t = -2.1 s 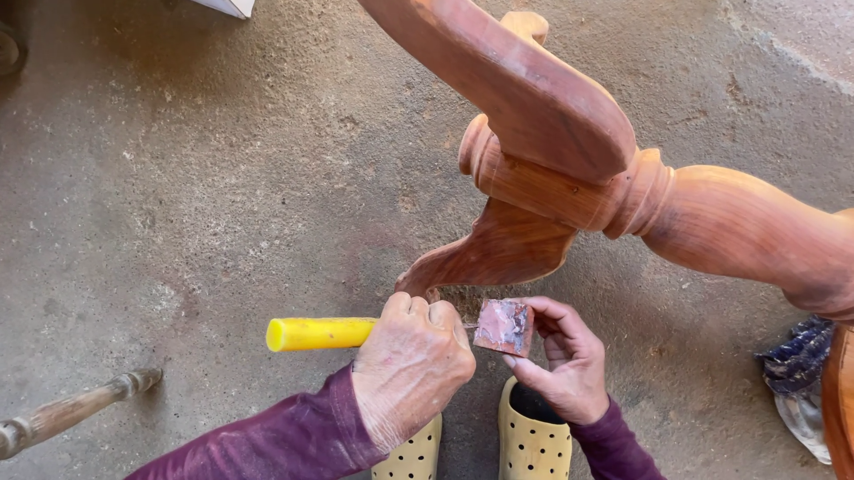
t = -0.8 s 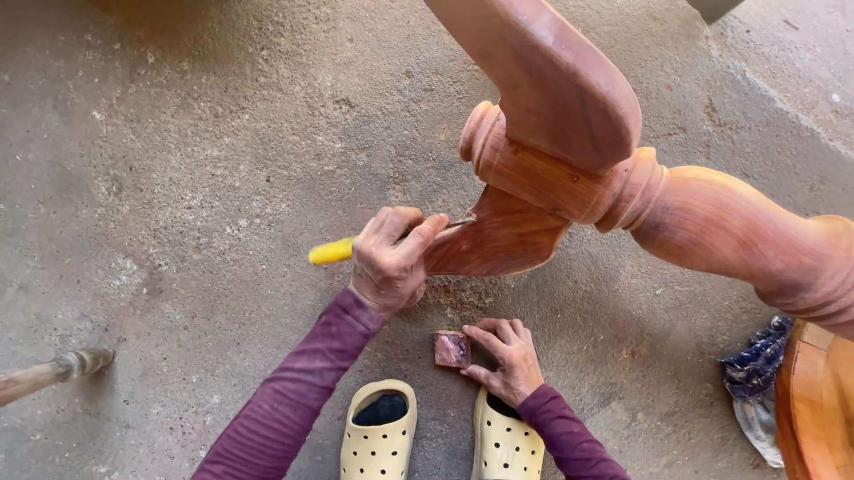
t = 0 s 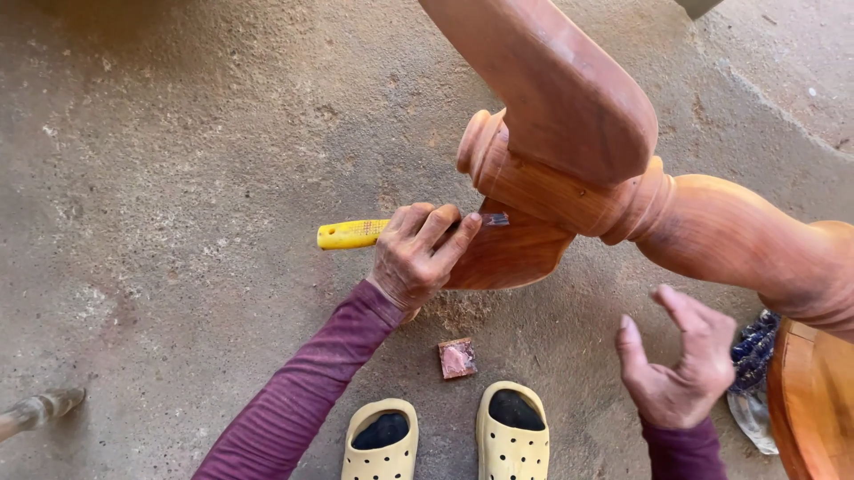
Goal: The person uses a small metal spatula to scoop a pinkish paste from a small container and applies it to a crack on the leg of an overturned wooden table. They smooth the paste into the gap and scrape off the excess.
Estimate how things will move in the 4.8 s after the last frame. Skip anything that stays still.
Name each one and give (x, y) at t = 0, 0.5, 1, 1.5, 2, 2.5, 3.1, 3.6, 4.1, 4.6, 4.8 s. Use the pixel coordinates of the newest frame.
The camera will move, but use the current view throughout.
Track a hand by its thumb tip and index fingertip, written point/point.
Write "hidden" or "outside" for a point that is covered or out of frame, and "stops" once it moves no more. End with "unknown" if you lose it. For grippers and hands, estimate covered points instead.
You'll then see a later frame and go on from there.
yellow-handled metal spatula: (390, 231) (392, 222) (392, 219) (395, 214) (392, 215) (391, 223) (389, 234) (393, 241) (395, 266) (398, 254) (393, 230)
left hand: (459, 242)/(475, 215) (462, 235)/(481, 211) (463, 232)/(481, 208) (462, 224)/(479, 203) (455, 223)/(477, 196) (458, 215)/(479, 195) (452, 224)/(473, 199) (459, 227)/(474, 202) (453, 235)/(465, 207) (463, 231)/(477, 208) (453, 226)/(470, 206)
right hand: (620, 321)/(656, 293) (643, 315)/(688, 291) (635, 320)/(679, 295) (628, 321)/(669, 295) (622, 319)/(660, 292) (618, 322)/(655, 291) (621, 320)/(657, 289) (617, 318)/(652, 286) (613, 315)/(644, 285) (610, 318)/(639, 286) (618, 321)/(647, 289)

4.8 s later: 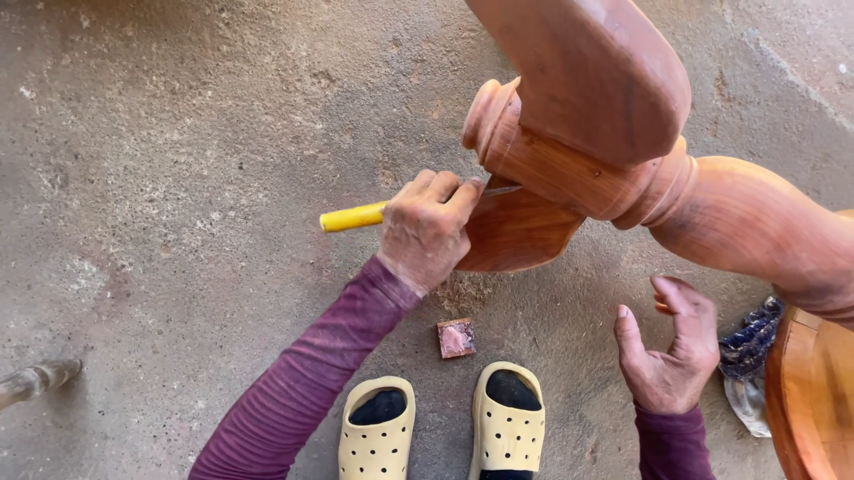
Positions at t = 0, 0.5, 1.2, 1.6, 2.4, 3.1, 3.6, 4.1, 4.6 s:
yellow-handled metal spatula: (395, 209) (390, 182) (405, 237) (408, 242) (441, 257) (514, 271) (524, 270) (511, 271) (440, 235)
left hand: (458, 207)/(477, 186) (450, 189)/(469, 175) (469, 218)/(479, 195) (471, 223)/(481, 200) (484, 236)/(490, 213) (548, 247)/(558, 200) (551, 249)/(563, 201) (542, 256)/(558, 208) (516, 236)/(565, 186)
right hand: (624, 310)/(658, 278) (707, 258)/(785, 219) (665, 240)/(752, 176) (657, 238)/(751, 173) (661, 238)/(747, 169) (667, 250)/(737, 181) (670, 250)/(742, 180) (670, 251)/(741, 182) (676, 254)/(744, 187)

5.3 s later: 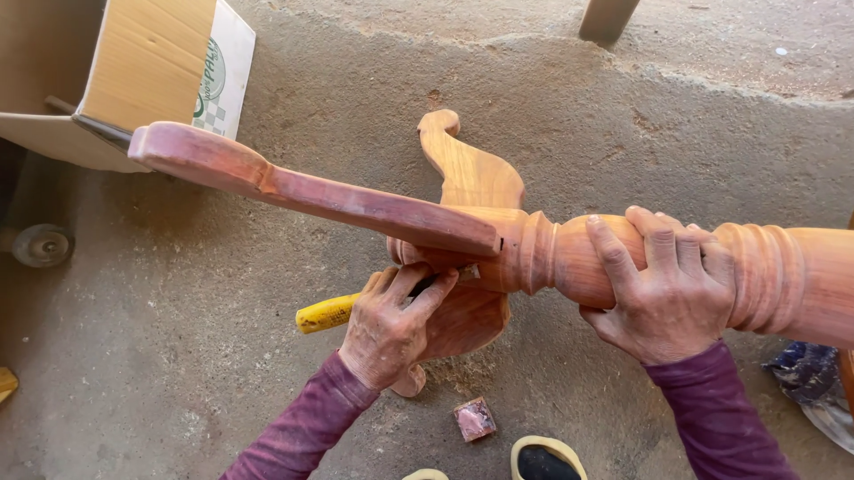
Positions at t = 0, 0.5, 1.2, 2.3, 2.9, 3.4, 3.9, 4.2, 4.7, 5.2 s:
yellow-handled metal spatula: (370, 303) (373, 299) (356, 299) (344, 300) (357, 369) (361, 359) (386, 432) (393, 454) (379, 463) (430, 362)
left hand: (422, 313)/(452, 271) (422, 308)/(449, 269) (438, 312)/(446, 278) (420, 300)/(420, 288) (407, 335)/(412, 305) (414, 319)/(412, 305) (408, 385)/(424, 361) (409, 399)/(432, 386) (412, 412)/(431, 395) (445, 357)/(458, 322)
right hand: (595, 292)/(597, 222) (595, 291)/(598, 222) (603, 293)/(607, 224) (593, 294)/(598, 225) (581, 296)/(594, 229) (566, 302)/(578, 237) (573, 322)/(581, 232) (587, 330)/(579, 233) (587, 322)/(574, 230) (581, 337)/(579, 236)

